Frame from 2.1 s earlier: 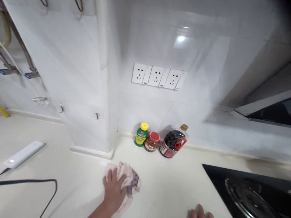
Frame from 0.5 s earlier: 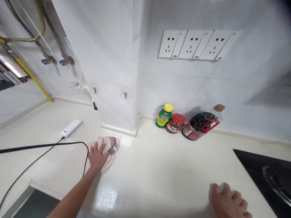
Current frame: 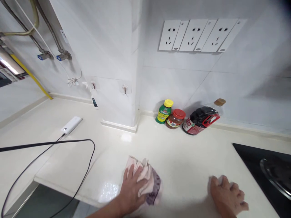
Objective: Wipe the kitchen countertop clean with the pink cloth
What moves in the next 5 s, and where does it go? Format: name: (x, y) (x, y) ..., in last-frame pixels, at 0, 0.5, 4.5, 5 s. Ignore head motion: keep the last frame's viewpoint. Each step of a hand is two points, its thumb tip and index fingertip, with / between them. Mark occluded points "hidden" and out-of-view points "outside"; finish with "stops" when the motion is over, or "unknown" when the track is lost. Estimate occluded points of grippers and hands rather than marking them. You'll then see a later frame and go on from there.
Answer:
pink cloth with purple stripe: (144, 180) (99, 177) (155, 170) (147, 165)
left hand: (142, 194)/(147, 179) (98, 182)/(100, 173) (118, 143)/(115, 137) (118, 143)/(115, 137)
right hand: (216, 176)/(221, 176) (216, 176)/(222, 176) (214, 175)/(224, 175) (137, 178)/(139, 163)

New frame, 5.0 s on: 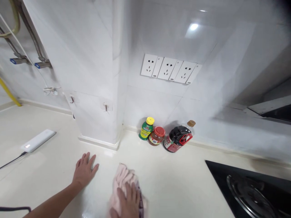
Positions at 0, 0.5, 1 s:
pink cloth with purple stripe: (127, 191) (141, 161) (189, 181)
right hand: (112, 212)/(117, 190) (139, 167)/(142, 160) (168, 179)/(171, 173)

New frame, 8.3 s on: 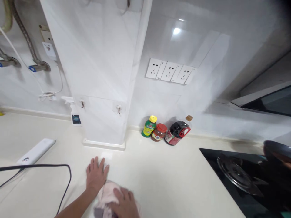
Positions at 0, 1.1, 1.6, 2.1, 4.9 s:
pink cloth with purple stripe: (111, 200) (181, 160) (157, 171) (125, 185) (192, 148)
right hand: outside/(106, 207) (182, 161)/(181, 156) unknown

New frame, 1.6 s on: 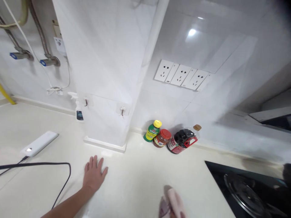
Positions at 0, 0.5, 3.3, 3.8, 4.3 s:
pink cloth with purple stripe: (156, 179) (121, 189) (197, 159) (218, 188) outside

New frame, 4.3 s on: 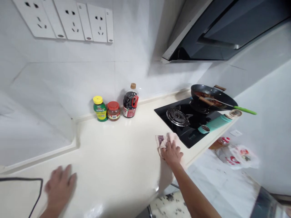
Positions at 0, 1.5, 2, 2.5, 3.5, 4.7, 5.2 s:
pink cloth with purple stripe: (168, 144) outside (103, 216) (98, 205) outside outside outside
left hand: (78, 173)/(76, 165) outside/(100, 209) outside/(85, 202) outside outside unknown
right hand: (164, 147)/(166, 142) outside/(124, 202) (132, 212)/(137, 188) (126, 205)/(123, 194) outside outside outside

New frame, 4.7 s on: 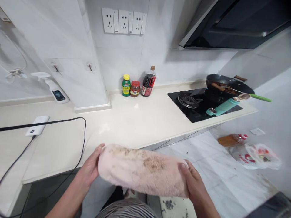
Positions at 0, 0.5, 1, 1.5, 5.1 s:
pink cloth with purple stripe: (143, 171) (145, 171) (132, 140) (126, 130) (141, 123)
right hand: (176, 163)/(174, 166) (178, 160)/(179, 152) (156, 129)/(157, 127) (141, 110)/(142, 109) (131, 119)/(131, 120)

